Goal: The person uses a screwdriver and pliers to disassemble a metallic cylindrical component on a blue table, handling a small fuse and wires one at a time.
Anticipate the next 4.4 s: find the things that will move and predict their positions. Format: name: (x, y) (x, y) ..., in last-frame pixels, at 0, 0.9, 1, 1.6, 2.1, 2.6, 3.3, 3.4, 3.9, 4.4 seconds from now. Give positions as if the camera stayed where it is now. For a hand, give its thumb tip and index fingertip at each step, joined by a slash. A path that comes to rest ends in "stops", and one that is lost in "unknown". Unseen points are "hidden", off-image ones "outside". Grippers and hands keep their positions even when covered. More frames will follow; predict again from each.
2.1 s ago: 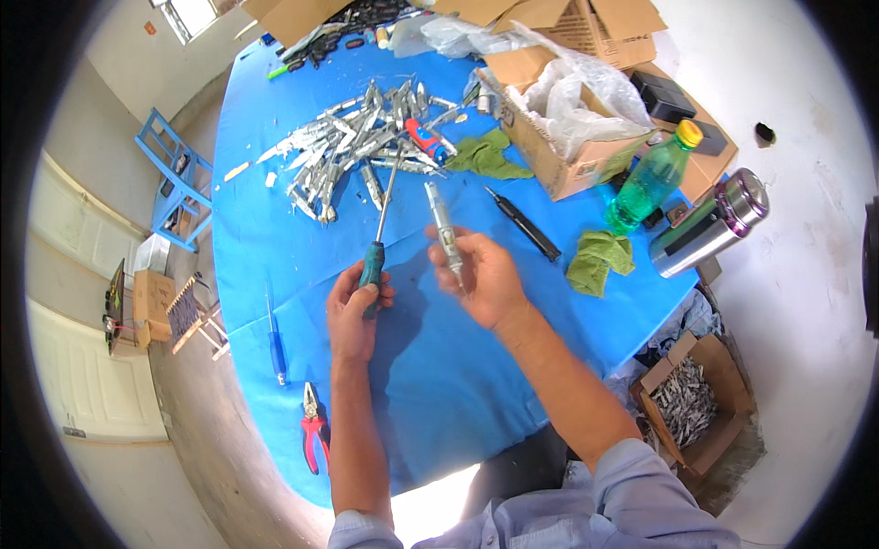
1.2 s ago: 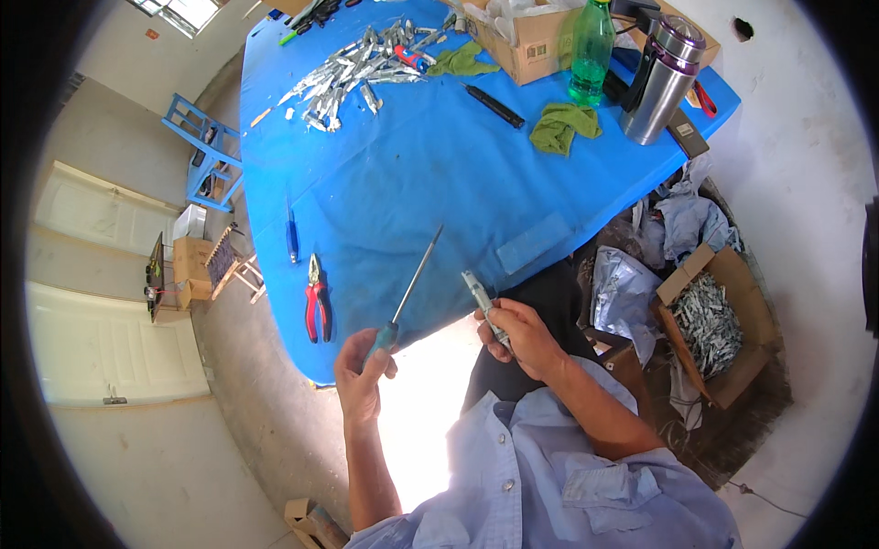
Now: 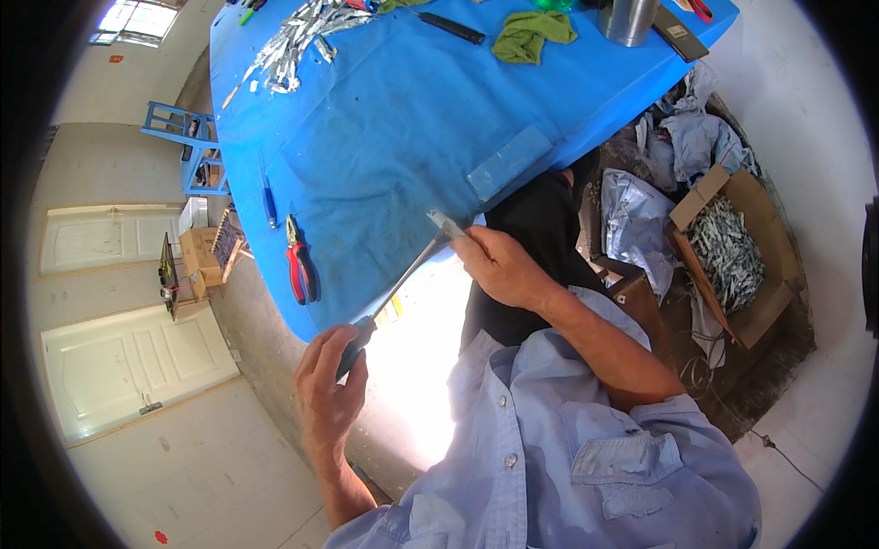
long screwdriver with teal and black handle: (380, 307) (380, 300) (381, 298) (386, 297) (387, 302) (389, 298) (375, 285) (373, 289) (388, 302) (391, 310)
left hand: (357, 352)/(351, 328) (358, 343)/(351, 316) (361, 342)/(350, 316) (367, 334)/(361, 320) (366, 347)/(354, 323) (364, 347)/(359, 321) (344, 327)/(347, 291) (347, 331)/(345, 297) (364, 352)/(356, 322) (373, 363)/(365, 330)
right hand: (458, 245)/(461, 257) (454, 245)/(472, 252) (454, 244)/(472, 252) (454, 246)/(475, 252) (454, 243)/(473, 250) (452, 248)/(473, 248) (455, 248)/(478, 244) (451, 248)/(475, 246) (458, 248)/(465, 261) (448, 252)/(456, 258)

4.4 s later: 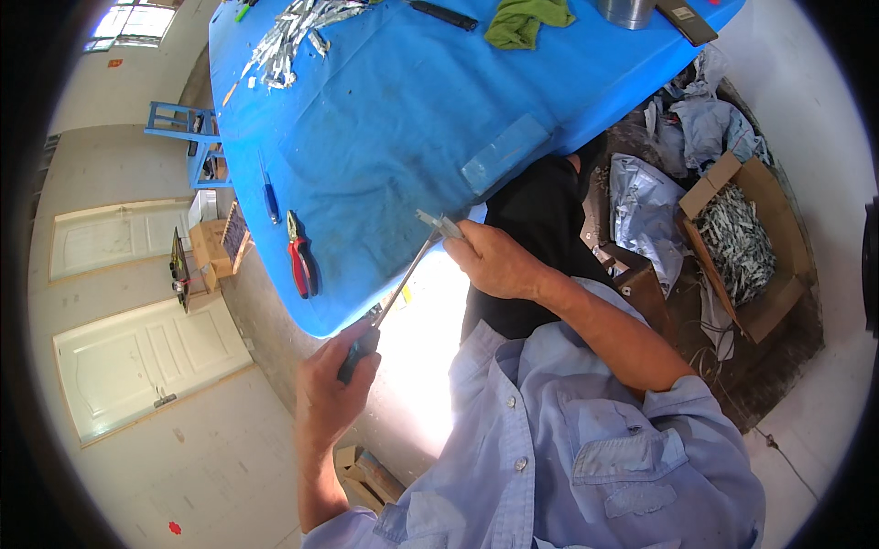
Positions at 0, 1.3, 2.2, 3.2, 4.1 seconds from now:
left hand: (371, 357)/(363, 325) (378, 360)/(375, 323) (377, 349)/(371, 318) (374, 344)/(369, 319) (367, 339)/(365, 313)

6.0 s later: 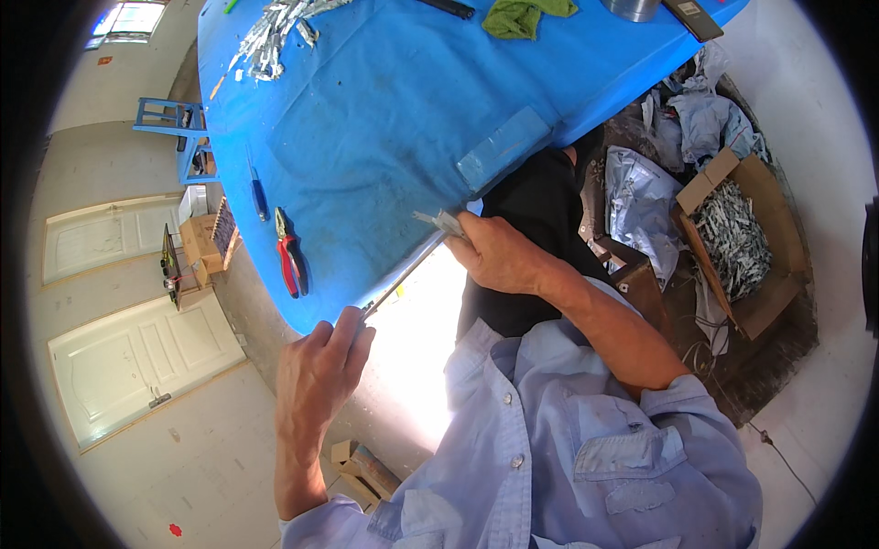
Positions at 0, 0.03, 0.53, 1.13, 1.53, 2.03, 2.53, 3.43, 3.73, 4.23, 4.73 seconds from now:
long screwdriver with teal and black handle: (383, 298) (383, 297) (388, 290) (388, 301) (391, 290) (395, 299) (392, 295) (395, 301) (395, 303) (405, 289) (409, 286)
left hand: (363, 331)/(354, 322) (364, 331)/(354, 320) (370, 317)/(364, 303) (373, 336)/(365, 320) (375, 316)/(372, 305) (379, 329)/(373, 318) (379, 325)/(374, 314) (384, 332)/(379, 320) (384, 331)/(378, 321) (394, 314)/(390, 302) (399, 304)/(396, 299)

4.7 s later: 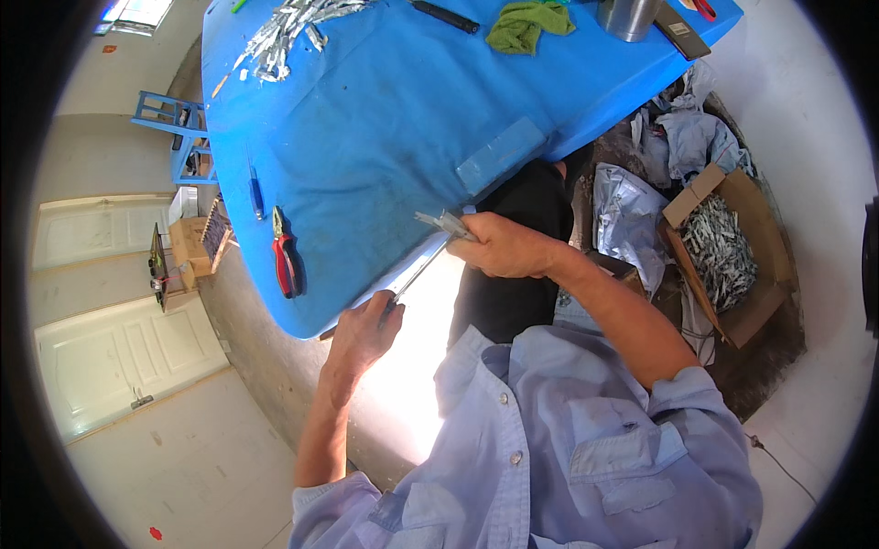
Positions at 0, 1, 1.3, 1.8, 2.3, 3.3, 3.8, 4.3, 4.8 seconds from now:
long screwdriver with teal and black handle: (404, 290) (417, 312) (435, 323) (433, 321) (441, 316) (439, 313) (449, 316) (417, 311) (432, 319)
silver cylindrical metal component: (455, 226) (484, 213) (487, 223) (488, 220) (487, 219) (489, 216) (493, 223) (491, 228) (493, 221)
left hand: (393, 307)/(390, 302) (420, 354)/(402, 334) (433, 360)/(417, 342) (433, 357)/(419, 337) (444, 357)/(429, 335) (441, 355)/(431, 327) (445, 360)/(438, 329) (407, 352)/(402, 324) (429, 361)/(420, 334)
right hand: (452, 250)/(466, 259) (489, 214)/(481, 203) (486, 227)/(488, 212) (486, 223)/(491, 210) (483, 223)/(490, 210) (480, 222)/(489, 209) (486, 229)/(494, 217) (484, 236)/(490, 221) (491, 222)/(498, 212)

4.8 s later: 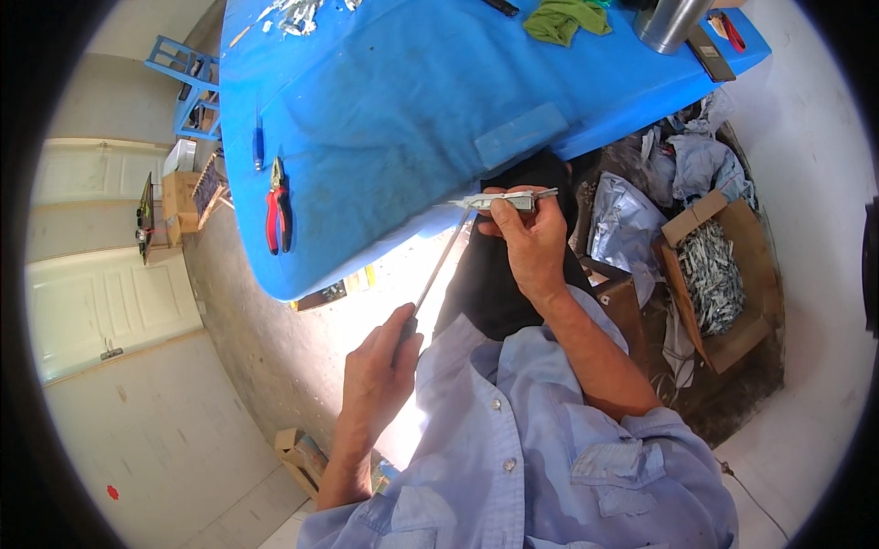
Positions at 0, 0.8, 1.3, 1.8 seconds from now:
long screwdriver with teal and black handle: (424, 294) (409, 281) (393, 282) (391, 295)
left hand: (414, 338)/(409, 308) (392, 325)/(391, 298) (370, 318)/(371, 289) (370, 335)/(369, 307)
right hand: (499, 201)/(507, 193) (493, 213)/(502, 201) stops

